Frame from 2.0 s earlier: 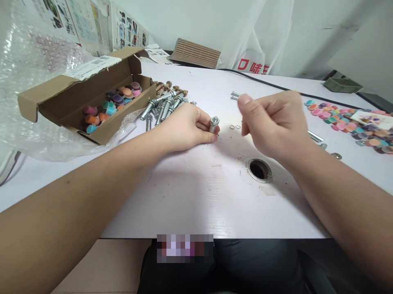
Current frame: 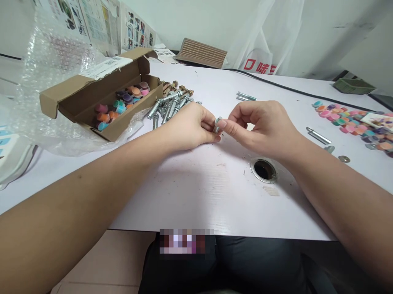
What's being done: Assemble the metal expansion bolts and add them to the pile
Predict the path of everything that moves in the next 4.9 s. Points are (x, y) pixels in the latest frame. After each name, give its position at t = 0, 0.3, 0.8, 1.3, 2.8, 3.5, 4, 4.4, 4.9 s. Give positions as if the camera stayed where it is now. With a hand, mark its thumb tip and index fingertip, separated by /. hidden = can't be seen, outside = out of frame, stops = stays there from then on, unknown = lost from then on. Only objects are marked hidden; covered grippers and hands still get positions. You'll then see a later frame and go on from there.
assembled silver expansion bolt: (217, 126) (217, 125) (218, 124) (196, 87) hidden hidden hidden hidden hidden
silver threaded bolt: (244, 99) (244, 99) (244, 99) (244, 99) hidden (220, 124) stops
small ring washer: (237, 126) (237, 126) (237, 126) (237, 126) hidden (236, 124) (233, 117) (223, 120) (224, 118)
left hand: (222, 140)/(217, 140) (221, 141)/(218, 140) (221, 139)/(221, 137) (205, 100)/(190, 108) (224, 125)/(220, 130) (227, 137)/(224, 135) (226, 138)/(223, 134) (223, 137)/(223, 135) (222, 137)/(221, 135)
right hand: (215, 127)/(228, 130) (221, 118)/(233, 135) (246, 99)/(246, 90) (246, 109)/(246, 111) (213, 113)/(223, 118) (235, 124)/(240, 123) (232, 116)/(241, 124) (212, 120)/(229, 129) (211, 113)/(230, 129)

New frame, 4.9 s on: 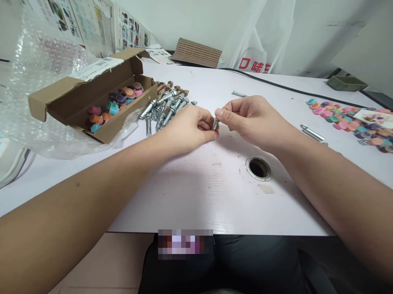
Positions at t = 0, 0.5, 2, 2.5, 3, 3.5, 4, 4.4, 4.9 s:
silver threaded bolt: (216, 124) (214, 126) (211, 129) (208, 130) (210, 128) (211, 130) (212, 131) (213, 122) (210, 125)
metal expansion sleeve: (313, 134) (313, 134) (313, 134) (313, 134) (301, 98) (238, 92) (219, 112) (214, 126) (215, 127)
small ring washer: (217, 118) (219, 117) (233, 128) stops
left hand: (217, 137)/(215, 135) (215, 138)/(214, 136) (216, 140)/(215, 139) (216, 142)/(214, 139) (216, 142)/(213, 140) (216, 140)/(213, 140) (212, 141)/(214, 138) (216, 144)/(210, 138) (229, 131)/(222, 132)
right hand: (205, 113)/(224, 129) (208, 111)/(233, 129) (249, 100)/(257, 91) unknown

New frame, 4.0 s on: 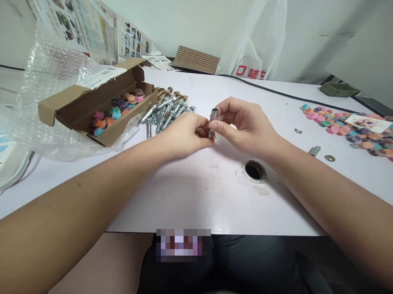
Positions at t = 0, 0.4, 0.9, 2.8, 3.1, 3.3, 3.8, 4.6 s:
silver threaded bolt: (210, 135) (211, 127) (210, 128) (213, 128) (214, 128) (210, 128) stops
metal expansion sleeve: (213, 119) (210, 131) (212, 131) (209, 131) (214, 128) (214, 126) (212, 129) (213, 130)
left hand: (210, 145)/(211, 142) (213, 147)/(208, 142) (225, 135)/(219, 136) (221, 138)/(217, 139) (224, 137)/(217, 138) (221, 136)/(216, 138) (220, 138)/(216, 140) (220, 140)/(216, 141)
right hand: (203, 131)/(215, 123) (208, 136)/(208, 128) (236, 116)/(241, 117) unknown

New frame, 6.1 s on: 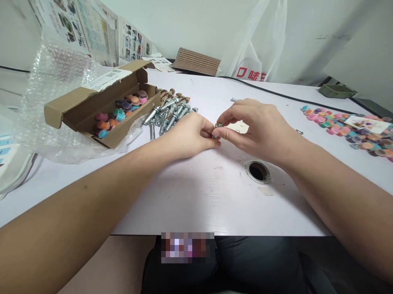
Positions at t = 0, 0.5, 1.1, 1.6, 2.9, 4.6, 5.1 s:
silver threaded bolt: (217, 131) (216, 133) (217, 131) hidden (212, 124) (182, 122) hidden
metal expansion sleeve: (214, 136) (215, 135) hidden hidden (211, 124) (180, 123) hidden
left hand: (221, 145)/(213, 148) (222, 147)/(215, 147) (221, 146)/(205, 147) (220, 145)/(217, 149) (209, 101)/(195, 128) (191, 122)/(183, 118) (193, 122)/(190, 115)
right hand: (216, 131)/(220, 129) (219, 131)/(213, 132) (215, 135)/(231, 138) (218, 130)/(224, 129) (211, 129)/(219, 136) unknown

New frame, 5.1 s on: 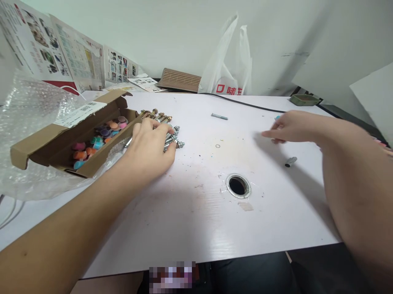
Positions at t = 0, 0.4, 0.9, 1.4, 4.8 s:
silver threaded bolt: (219, 117) (211, 125) (191, 143) (192, 149) (196, 152)
metal expansion sleeve: (290, 162) hidden hidden hidden (225, 130)
left hand: (173, 143)/(171, 134) (173, 140)/(177, 133) (190, 149)/(198, 139) (198, 157)/(195, 159) (195, 165)/(195, 164)

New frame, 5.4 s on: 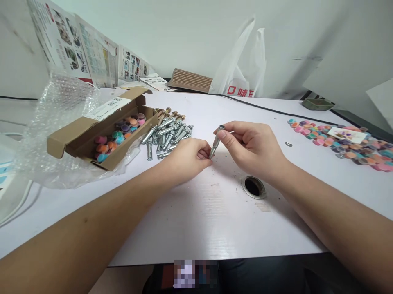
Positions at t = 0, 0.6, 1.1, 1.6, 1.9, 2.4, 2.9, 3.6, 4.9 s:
silver threaded bolt: (212, 153) (205, 150) (220, 156) (228, 161) (233, 164) (225, 149) (225, 143) (221, 147) (214, 146)
metal expansion sleeve: (217, 138) (206, 149) (219, 159) (227, 165) (231, 169) (222, 151) (223, 145) (220, 149) (213, 148)
left hand: (208, 163)/(207, 163) (210, 160)/(204, 162) (214, 160)/(209, 158) (239, 171)/(227, 178) (238, 174)/(226, 170) (222, 153)/(213, 166) (219, 151)/(216, 160) (219, 152)/(217, 159) (211, 155)/(210, 159)
right hand: (217, 134)/(217, 144) (210, 155)/(205, 160) (241, 146)/(228, 143) (227, 157)/(222, 151) (233, 145)/(225, 142) (229, 140)/(224, 135) (227, 130)/(228, 126) (218, 134)/(216, 132) unknown

